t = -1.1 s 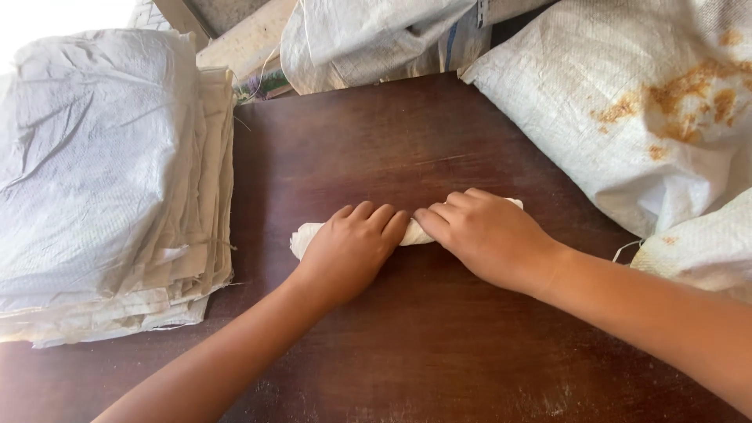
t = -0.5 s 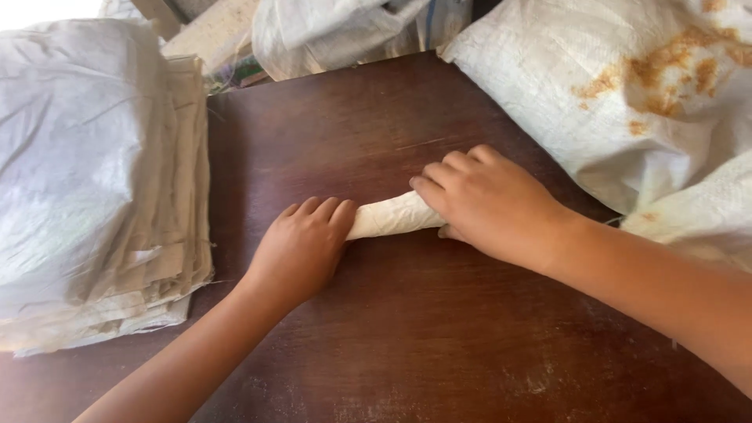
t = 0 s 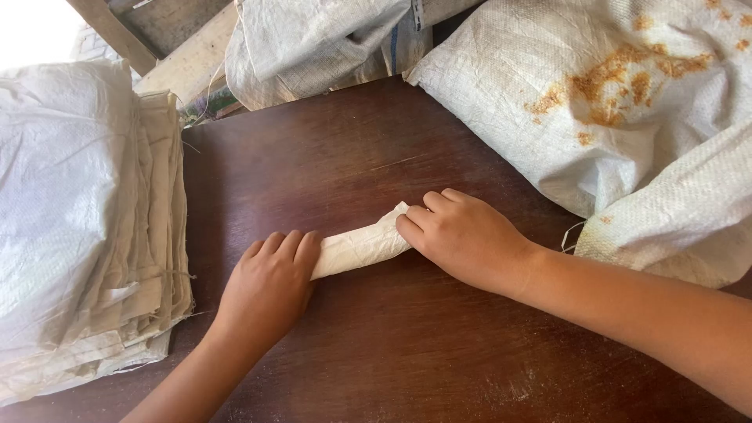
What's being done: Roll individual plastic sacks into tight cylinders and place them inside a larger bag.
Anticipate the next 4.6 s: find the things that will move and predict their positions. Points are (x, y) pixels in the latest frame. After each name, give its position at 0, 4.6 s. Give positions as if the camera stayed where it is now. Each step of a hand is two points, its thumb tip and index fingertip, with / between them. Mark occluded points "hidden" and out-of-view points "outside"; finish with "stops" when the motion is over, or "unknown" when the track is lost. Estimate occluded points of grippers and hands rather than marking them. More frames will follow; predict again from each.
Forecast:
large stained white woven bag: (605, 118) (725, 180)
left hand: (311, 278)/(314, 233) (558, 45)/(560, 58)
right hand: (427, 230)/(420, 225) (568, 97)/(565, 51)

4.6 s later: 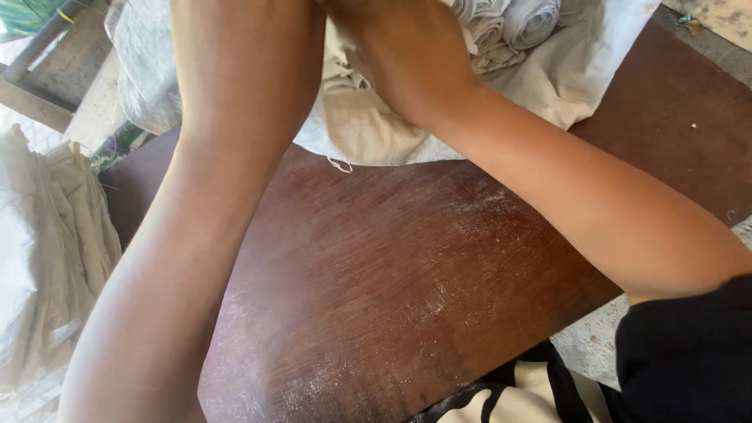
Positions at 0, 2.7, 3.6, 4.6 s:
folded white woven sack: (14, 253) (14, 253) (14, 304) (262, 200)
large stained white woven bag: (470, 76) (308, 112) (92, 194) (92, 194)
left hand: (281, 0)/(290, 12) (142, 277)/(109, 227) outside (220, 319)/(219, 276)
right hand: (366, 39)/outside (396, 139)/(357, 119) (19, 232)/(81, 256) (307, 190)/(322, 136)

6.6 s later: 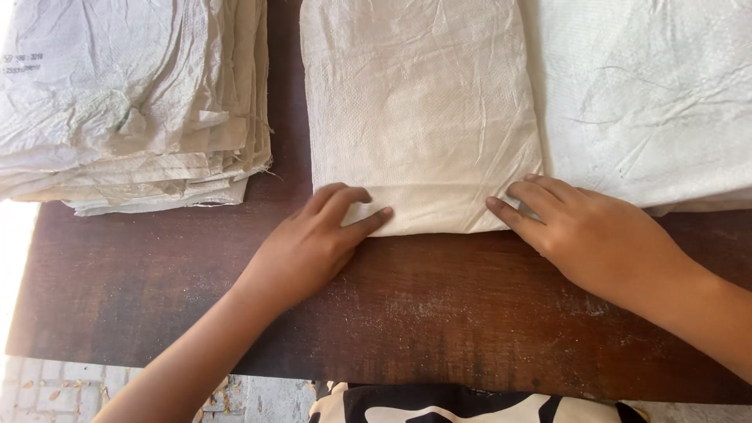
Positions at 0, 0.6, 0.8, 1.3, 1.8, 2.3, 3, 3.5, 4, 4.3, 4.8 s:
white woven plastic sack: (423, 112) (426, 109) (424, 107) (438, 108) (437, 108) (431, 110) (432, 106) (420, 108) (410, 124) (409, 111) (400, 110)
left hand: (359, 237)/(390, 207) (346, 187)/(354, 178) (344, 184)/(353, 180) (343, 183)/(352, 177) (343, 161)/(362, 149) (346, 157)/(359, 135) (443, 185)/(444, 121) (411, 161)/(437, 122) (438, 207)/(425, 178) (438, 196)/(420, 151) (398, 197)/(425, 157)
right hand: (540, 219)/(494, 198) (541, 183)/(523, 168) (542, 200)/(527, 160) (539, 182)/(539, 163) (542, 186)/(516, 153) (532, 195)/(498, 160) (519, 152)/(502, 122) (516, 191)/(517, 139) (521, 197)/(497, 166) (521, 167)/(489, 145) (497, 146)/(485, 128)

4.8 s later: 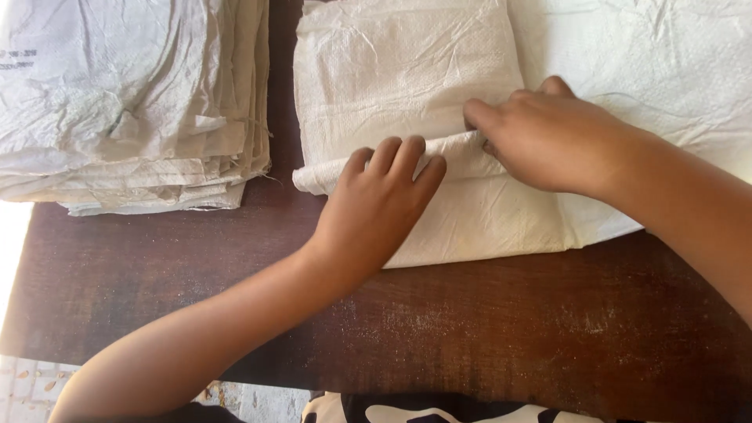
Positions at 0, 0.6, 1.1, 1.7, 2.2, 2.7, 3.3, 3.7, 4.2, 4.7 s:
folded white woven sack: (593, 71) (593, 71) (566, 152) (553, 162) stops
white woven plastic sack: (405, 106) (424, 88) (408, 170) (400, 141) (403, 139) (416, 125) (424, 100) (423, 90) (423, 61) (430, 50)
left hand: (402, 192)/(429, 152) (403, 133)/(441, 116) (393, 257)/(436, 226) (406, 187)/(422, 161) (395, 207)/(417, 153) (388, 128)/(416, 96) (401, 110)/(417, 69) (400, 120)/(409, 71) (403, 45)/(411, 17) outside
right hand: (501, 143)/(490, 125) (504, 175)/(482, 123) (526, 274)/(500, 232) (491, 197)/(446, 169) (474, 171)/(453, 142) (496, 180)/(459, 121) (474, 101)/(469, 91) (460, 92)/(458, 58) (466, 100)/(445, 14) unknown

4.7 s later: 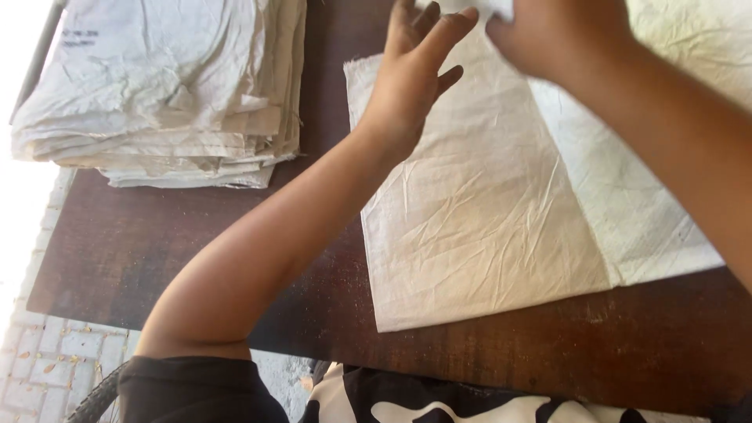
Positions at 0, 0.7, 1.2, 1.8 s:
white woven plastic sack: (452, 69) (469, 46) (484, 60) (500, 82)
left hand: (459, 15)/outside outside outside outside

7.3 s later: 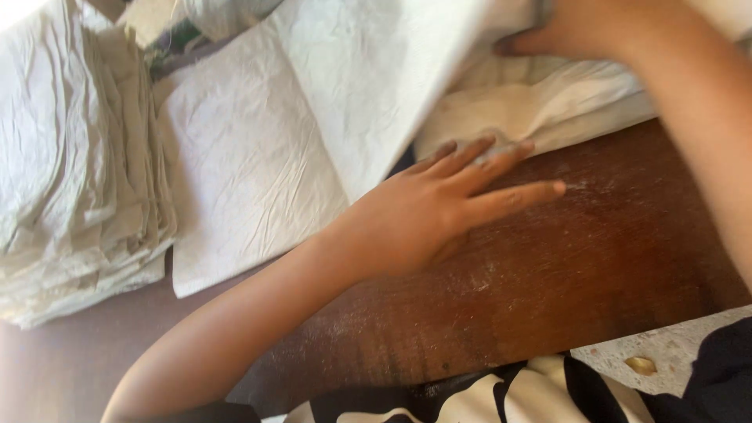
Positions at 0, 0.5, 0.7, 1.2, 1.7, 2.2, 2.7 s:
folded white woven sack: (305, 118) (305, 144) (312, 151) (287, 165) (242, 184) (266, 185) (292, 194)
large stained white woven bag: (564, 82) (463, 157) stops
left hand: (445, 198)/(560, 187) (306, 261)/(309, 213) (312, 268)/(317, 220) (342, 269)/(343, 222) (359, 348)/(376, 303) (300, 272)/(303, 246) (270, 302)/(277, 273)
right hand: (501, 57)/(517, 2) (518, 88)/(514, 34) (491, 95)/(465, 68) (382, 150)/(370, 125) (335, 224)/(306, 205) (394, 249)/(350, 228) (434, 262)/(415, 243)

